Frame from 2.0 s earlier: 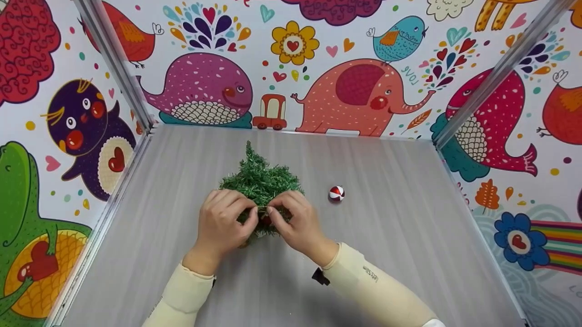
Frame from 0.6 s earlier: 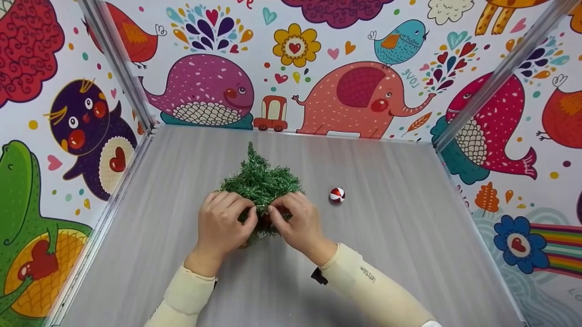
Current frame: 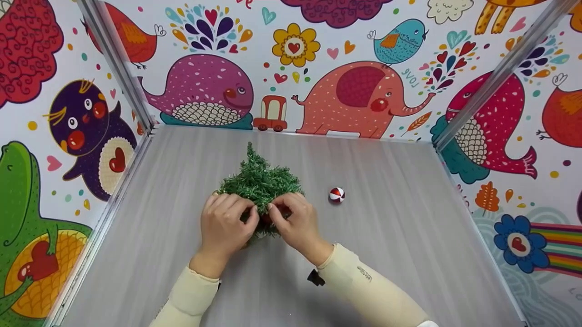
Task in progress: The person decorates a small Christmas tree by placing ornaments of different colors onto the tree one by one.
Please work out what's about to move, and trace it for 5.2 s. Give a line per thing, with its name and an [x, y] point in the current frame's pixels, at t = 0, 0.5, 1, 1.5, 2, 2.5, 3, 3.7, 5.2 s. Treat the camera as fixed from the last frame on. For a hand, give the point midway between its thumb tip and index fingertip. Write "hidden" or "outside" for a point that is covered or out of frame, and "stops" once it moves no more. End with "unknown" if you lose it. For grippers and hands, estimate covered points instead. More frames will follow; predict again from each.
left hand: [252, 210] [252, 212] [251, 212] [252, 212] [261, 202] [260, 205] [260, 206] [263, 206] [250, 206]
right hand: [271, 210] [270, 214] [270, 214] [271, 213] [275, 212] [283, 213] [318, 208] [335, 199] [336, 198]

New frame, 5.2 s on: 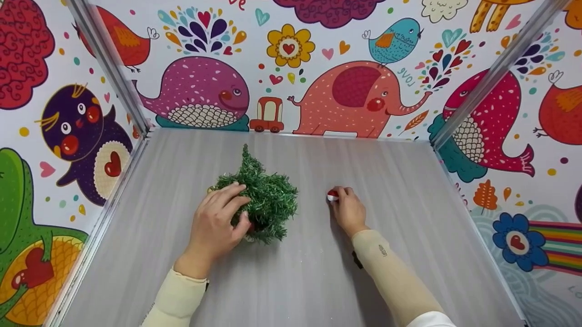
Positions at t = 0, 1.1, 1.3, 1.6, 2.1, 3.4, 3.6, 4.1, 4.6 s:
red and white striped ball ornament: [333, 195] [333, 195] [333, 195] [332, 195] [334, 195] [312, 208] [306, 211] [291, 220] [287, 223]
left hand: [246, 210] [232, 205] [230, 205] [228, 205] [229, 205] [236, 206] [239, 207] [258, 218] [270, 227]
right hand: [333, 199] [333, 200] [333, 200] [333, 199] [334, 199] [314, 215] [309, 218] [295, 228] [291, 230]

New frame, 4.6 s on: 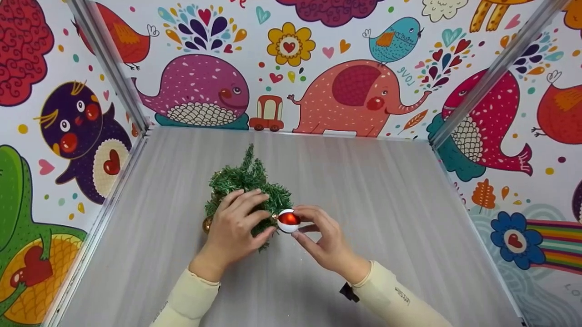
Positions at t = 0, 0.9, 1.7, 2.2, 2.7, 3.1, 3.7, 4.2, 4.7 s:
red and white striped ball ornament: [288, 221] [291, 236] [274, 247] [272, 248] [274, 248] [276, 241] stops
left hand: [271, 226] [264, 227] [267, 229] [268, 232] [264, 236] [264, 229] stops
right hand: [292, 228] [294, 241] [281, 241] [274, 238] [280, 240] [281, 230] stops

